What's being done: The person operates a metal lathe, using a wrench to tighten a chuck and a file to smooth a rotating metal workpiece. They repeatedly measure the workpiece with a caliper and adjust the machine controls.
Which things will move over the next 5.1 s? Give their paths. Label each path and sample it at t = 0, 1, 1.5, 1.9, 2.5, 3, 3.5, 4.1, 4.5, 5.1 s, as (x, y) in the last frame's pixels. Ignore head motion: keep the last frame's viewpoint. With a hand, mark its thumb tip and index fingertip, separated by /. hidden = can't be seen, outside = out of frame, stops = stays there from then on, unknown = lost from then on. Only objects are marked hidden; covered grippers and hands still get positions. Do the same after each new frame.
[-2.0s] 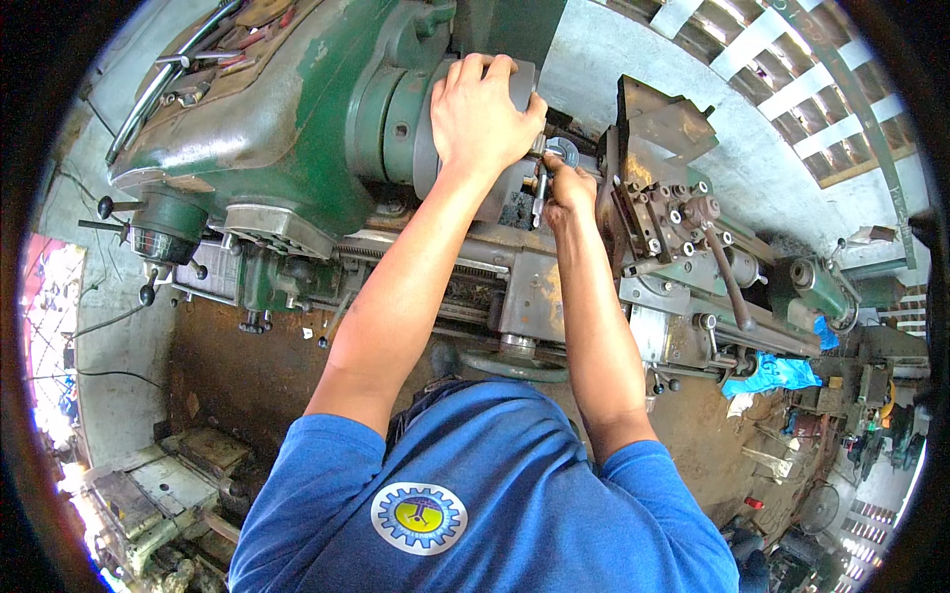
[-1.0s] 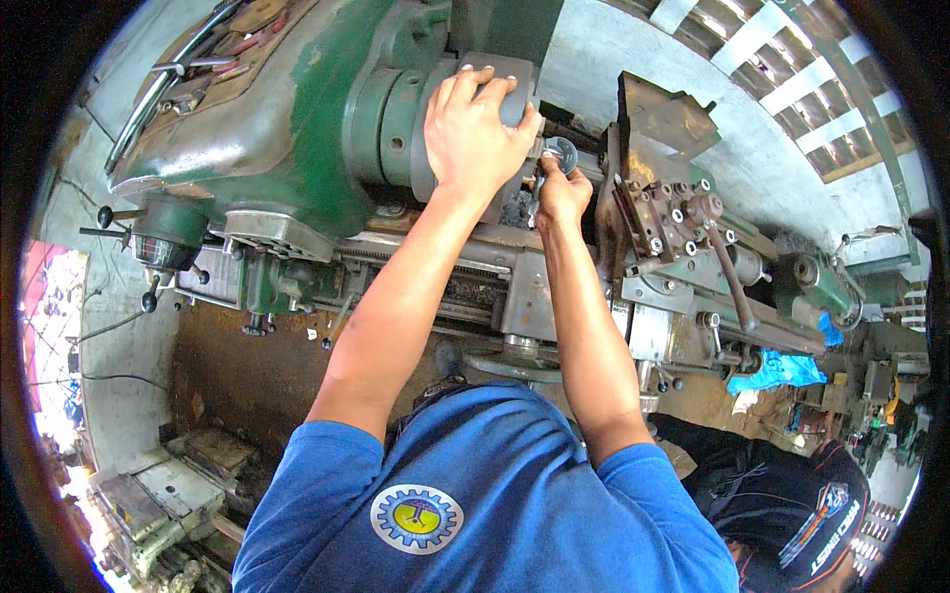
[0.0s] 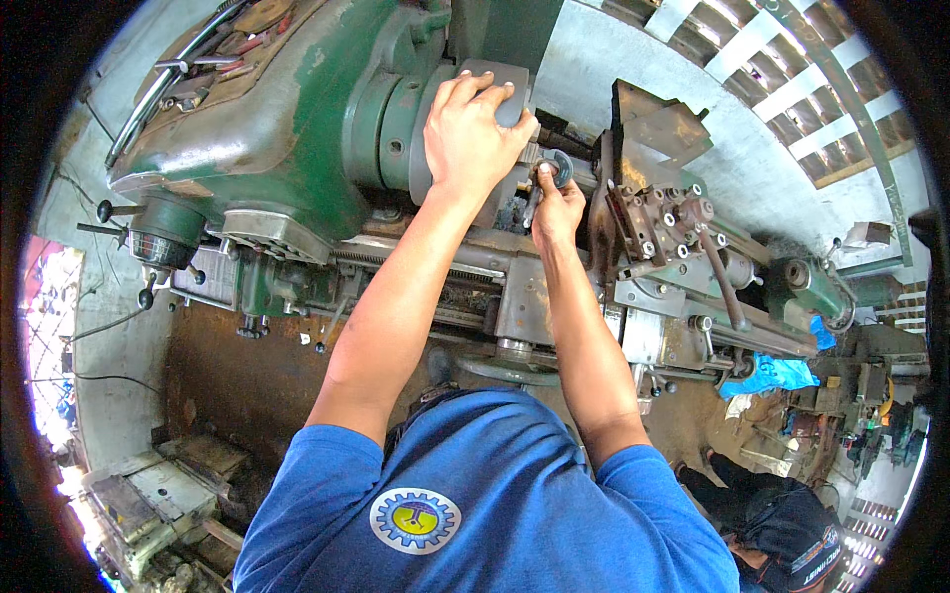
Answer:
left hand: (524, 112)/(506, 88) (539, 82)/(512, 69) (538, 80)/(505, 65) (534, 79)/(513, 66) (545, 60)/(518, 50) (526, 111)/(506, 74) (537, 87)/(507, 71) (539, 78)/(513, 65) (521, 106)/(521, 81) (522, 98)/(523, 77)

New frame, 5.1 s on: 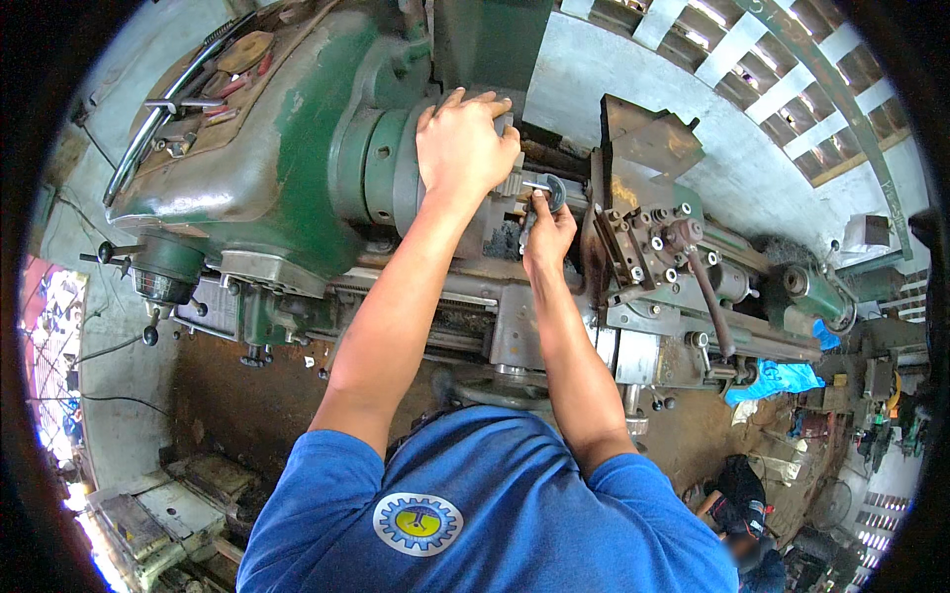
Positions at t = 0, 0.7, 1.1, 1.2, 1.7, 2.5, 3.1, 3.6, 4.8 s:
grey and silver micrometer: (545, 199) (559, 208) (551, 228) (561, 237) (635, 293) (583, 314) (630, 322) (641, 336) (640, 345)
left hand: (504, 128)/(504, 104) (507, 127)/(503, 104) (510, 124)/(504, 99) (509, 124)/(503, 99) (503, 124)/(496, 97) (563, 123)/(554, 109) (636, 296)/(634, 277) (649, 304)/(648, 298) (654, 320)/(648, 306)
right hand: (534, 192)/(531, 192) (551, 196)/(549, 199) (566, 215)/(544, 212) (587, 222)/(553, 217) (651, 252)/(629, 247) (599, 253)/(490, 313) (650, 378)/(617, 349) (657, 391)/(633, 369) (653, 397)/(634, 372)

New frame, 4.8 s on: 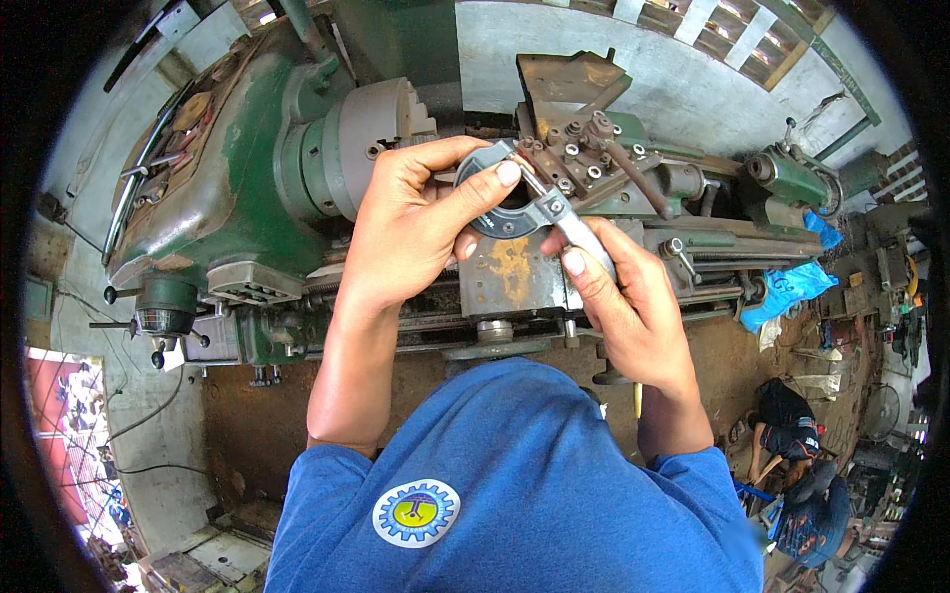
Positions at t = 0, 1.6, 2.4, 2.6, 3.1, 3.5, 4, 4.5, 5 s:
grey and silver micrometer: (528, 209) (468, 156) stops
left hand: (516, 172)/(520, 171) (409, 93)/(376, 86) (409, 97)/(381, 88) (408, 92)/(381, 84) (409, 92)/(385, 83) (409, 93)/(386, 84) (408, 98)/(388, 88) (409, 157)/(387, 137) (430, 202)/(403, 189)
right hand: (565, 258)/(550, 249) (456, 153)/(470, 157) stops

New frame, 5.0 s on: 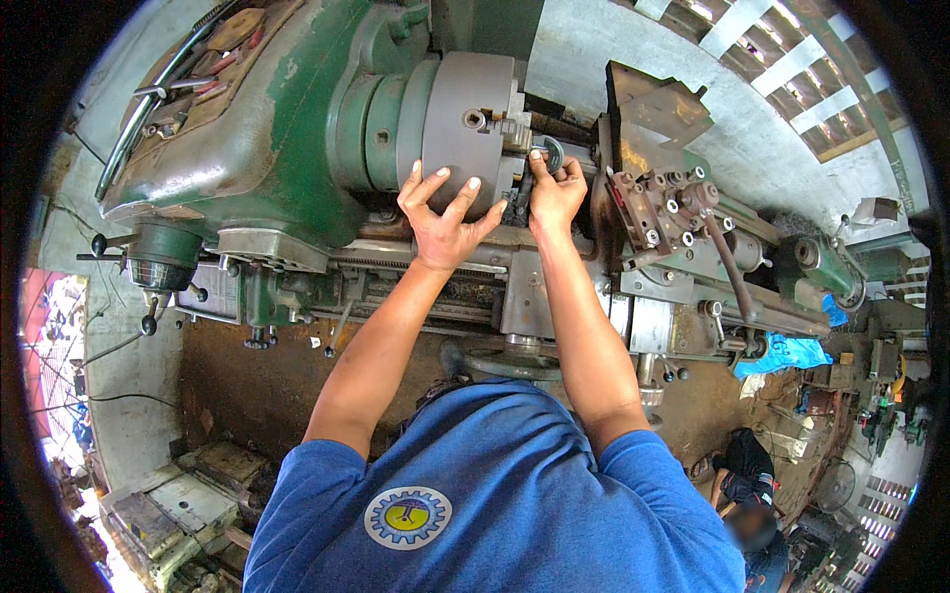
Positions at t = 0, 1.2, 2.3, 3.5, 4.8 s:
left hand: (499, 203)/(477, 184) (508, 96)/(486, 62) unknown

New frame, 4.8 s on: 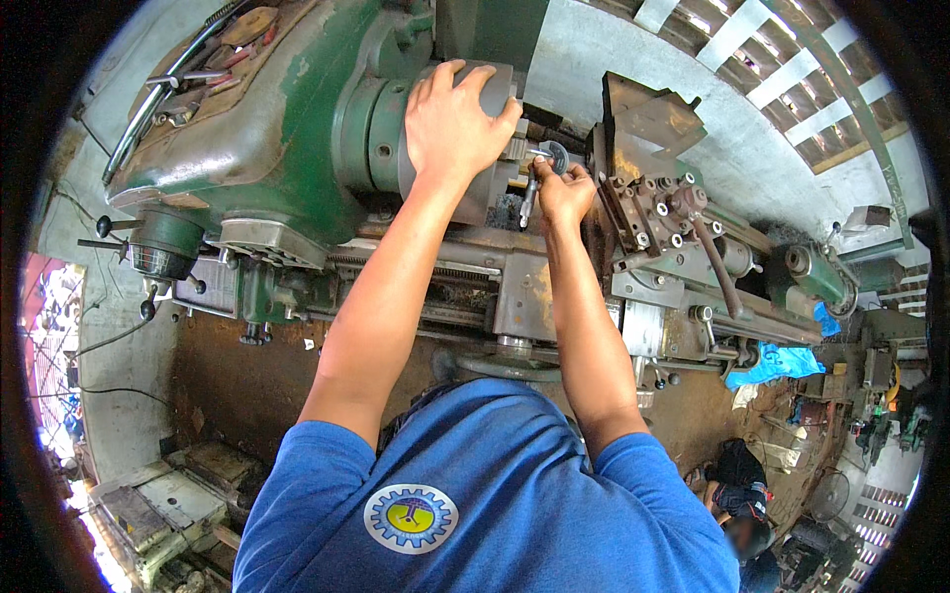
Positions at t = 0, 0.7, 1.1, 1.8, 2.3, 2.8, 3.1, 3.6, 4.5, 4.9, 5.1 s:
grey and silver micrometer: (542, 170) (542, 172) (542, 171) (537, 189) (580, 256) (598, 299) (593, 327) (594, 318) (570, 307) (563, 292) (573, 305)
right hand: (536, 161)/(544, 167) (537, 158)/(546, 163) (537, 159)/(546, 162) (541, 166)/(552, 172) (607, 227)/(579, 195) (619, 272)/(563, 214) (615, 277)/(558, 247) (641, 376)/(616, 344) (595, 321)/(607, 312) (589, 295)/(596, 267) (588, 284)/(551, 266)

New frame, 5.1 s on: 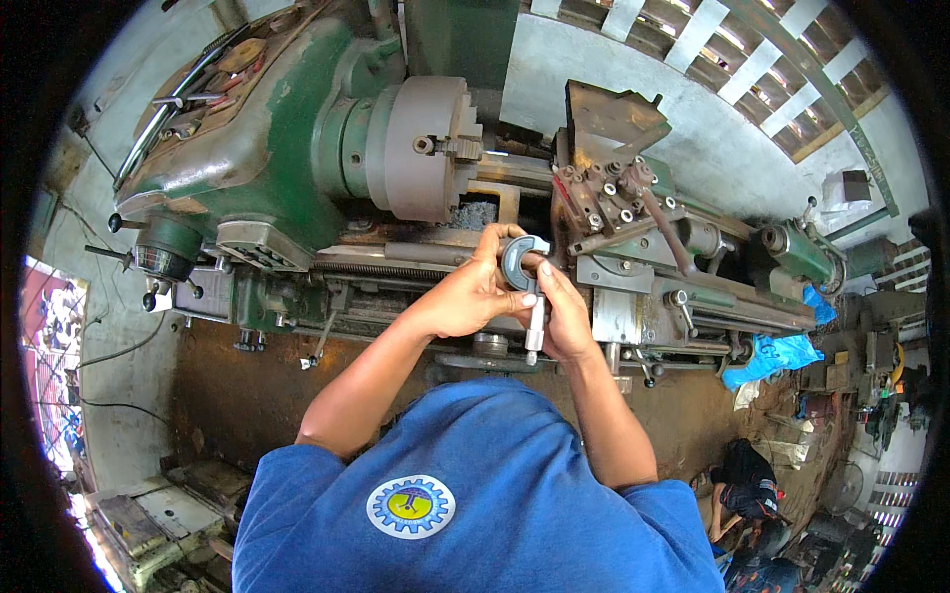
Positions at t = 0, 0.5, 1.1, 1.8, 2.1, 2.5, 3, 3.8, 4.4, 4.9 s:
grey and silver micrometer: (528, 285) (505, 220) (506, 178) (507, 175) (506, 175) (508, 175) (507, 175) (509, 174) stops
left hand: (531, 293)/(523, 230) (487, 64)/(453, 42) (490, 72)/(457, 78) (489, 80)/(462, 82) (489, 83)/(463, 82) (487, 82)/(462, 81) (488, 82)/(463, 78) (486, 88)/(463, 78) (486, 92)/(464, 78) (485, 96)/(465, 81)
right hand: (541, 263)/(508, 252) (519, 196)/(506, 196) (498, 164)/(509, 160) (500, 164)/(502, 163) (501, 164)/(501, 164) (502, 164)/(508, 162) (500, 164)/(504, 163) (503, 162)/(494, 171) (506, 165)/(504, 175) (509, 168)/(502, 176)

